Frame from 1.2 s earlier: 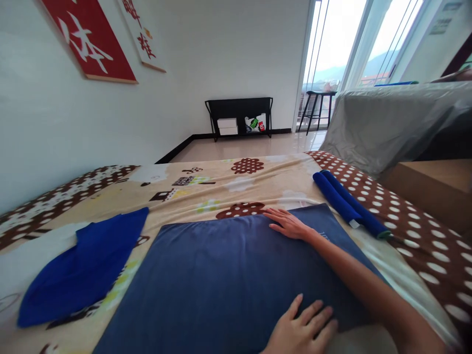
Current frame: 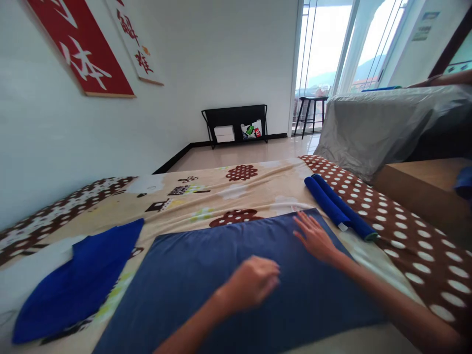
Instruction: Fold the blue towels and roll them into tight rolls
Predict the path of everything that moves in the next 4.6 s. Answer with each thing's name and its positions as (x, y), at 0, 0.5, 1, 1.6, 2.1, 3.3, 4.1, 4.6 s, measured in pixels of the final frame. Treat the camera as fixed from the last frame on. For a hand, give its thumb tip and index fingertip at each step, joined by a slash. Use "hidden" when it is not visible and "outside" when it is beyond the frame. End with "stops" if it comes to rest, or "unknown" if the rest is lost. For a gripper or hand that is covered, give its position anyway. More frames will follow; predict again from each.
slate-blue towel with HAPPY LIFE lettering: (240, 280) (239, 277) (235, 279) (218, 207) (218, 175) (249, 280) (254, 272) (252, 271)
left hand: (279, 276)/(283, 272) (246, 221)/(245, 216) (235, 201)/(235, 199) (79, 112)/(96, 126) (132, 137)/(134, 145) (170, 290)/(172, 289) (216, 220)/(215, 219) (217, 220)/(217, 220)

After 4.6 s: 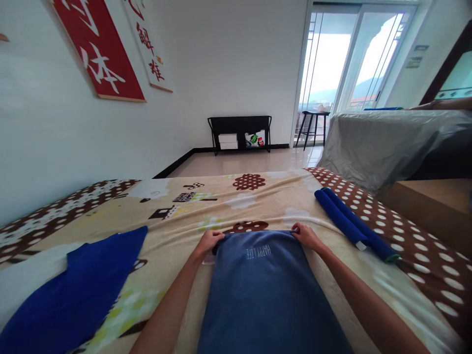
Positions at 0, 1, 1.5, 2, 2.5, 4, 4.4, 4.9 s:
left hand: (227, 233)/(226, 233) (216, 275)/(209, 284) unknown
right hand: (289, 230)/(290, 227) (310, 258)/(314, 264) outside (345, 331)/(343, 316) (280, 240)/(281, 228) (296, 353)/(287, 312) (311, 305)/(304, 276) (277, 240)/(279, 228)

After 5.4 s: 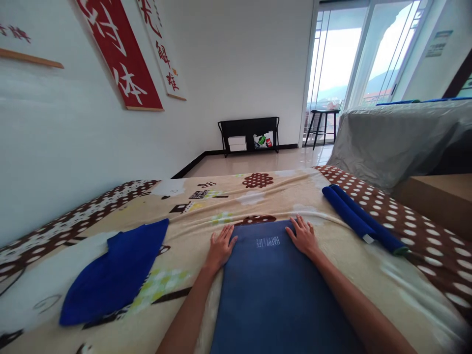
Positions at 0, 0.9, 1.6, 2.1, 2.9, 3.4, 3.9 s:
left hand: (237, 240)/(237, 228) outside outside (216, 340)/(222, 328) outside/(294, 329) outside/(248, 334) (214, 351)/(226, 333)
right hand: (287, 231)/(289, 220) outside/(352, 350) (362, 351)/(353, 345) (350, 324)/(345, 310) (350, 338)/(347, 323) outside/(327, 330) (352, 340)/(341, 321)

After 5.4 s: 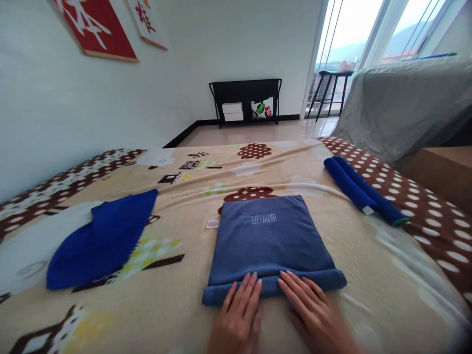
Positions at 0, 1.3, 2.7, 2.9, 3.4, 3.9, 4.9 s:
left hand: (249, 311)/(258, 287) (245, 290)/(250, 265) (237, 299)/(242, 276) (253, 295)/(260, 271) (242, 280)/(244, 255) (239, 275)/(243, 253) (224, 211)/(223, 211)
right hand: (301, 307)/(287, 286) (299, 283)/(295, 256) (311, 292)/(304, 267) (291, 292)/(282, 267) (298, 276)/(292, 251) (302, 269)/(293, 247) (299, 204)/(297, 204)

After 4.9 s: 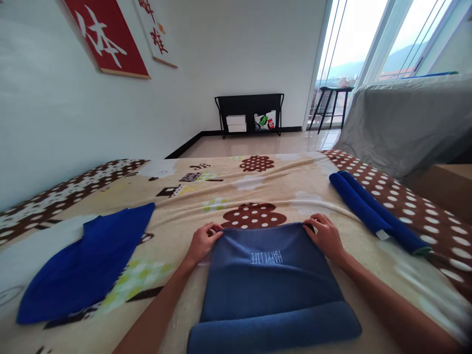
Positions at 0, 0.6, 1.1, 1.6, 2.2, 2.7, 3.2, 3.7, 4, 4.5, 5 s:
left hand: (223, 232)/(222, 231) (237, 252)/(240, 233) outside/(224, 340) (207, 341)/(226, 316) (248, 337)/(255, 303) (246, 310)/(247, 280) (243, 265)/(244, 243) (246, 269)/(255, 248) (243, 272)/(251, 248) (204, 315)/(220, 294) (211, 329)/(228, 310)
right hand: (305, 225)/(303, 225) (294, 253)/(288, 231) (356, 346)/(329, 322) (343, 336)/(321, 317) (302, 340)/(294, 304) (305, 313)/(298, 283) (299, 267)/(292, 243) (297, 267)/(286, 248) (305, 261)/(296, 239) (343, 302)/(324, 279) (338, 321)/(322, 313)

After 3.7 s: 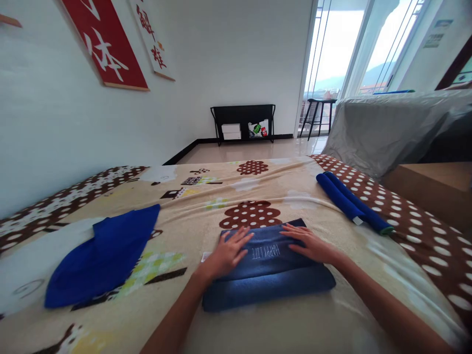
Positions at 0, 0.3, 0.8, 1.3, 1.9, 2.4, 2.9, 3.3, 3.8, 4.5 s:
left hand: (248, 250)/(255, 234) (246, 253)/(251, 235) (216, 281)/(228, 265) (222, 294)/(234, 280) (243, 309)/(250, 279) (248, 285)/(247, 262) (245, 264)/(244, 247) (222, 299)/(235, 278) (254, 291)/(260, 265) (238, 278)/(246, 261)
right hand: (289, 247)/(280, 233) (295, 242)/(288, 226) (324, 267)/(310, 252) (321, 281)/(309, 277) (306, 302)/(293, 273) (291, 279)/(290, 256) (293, 255)/(290, 239) (317, 285)/(302, 272) (294, 291)/(278, 265) (290, 268)/(281, 256)

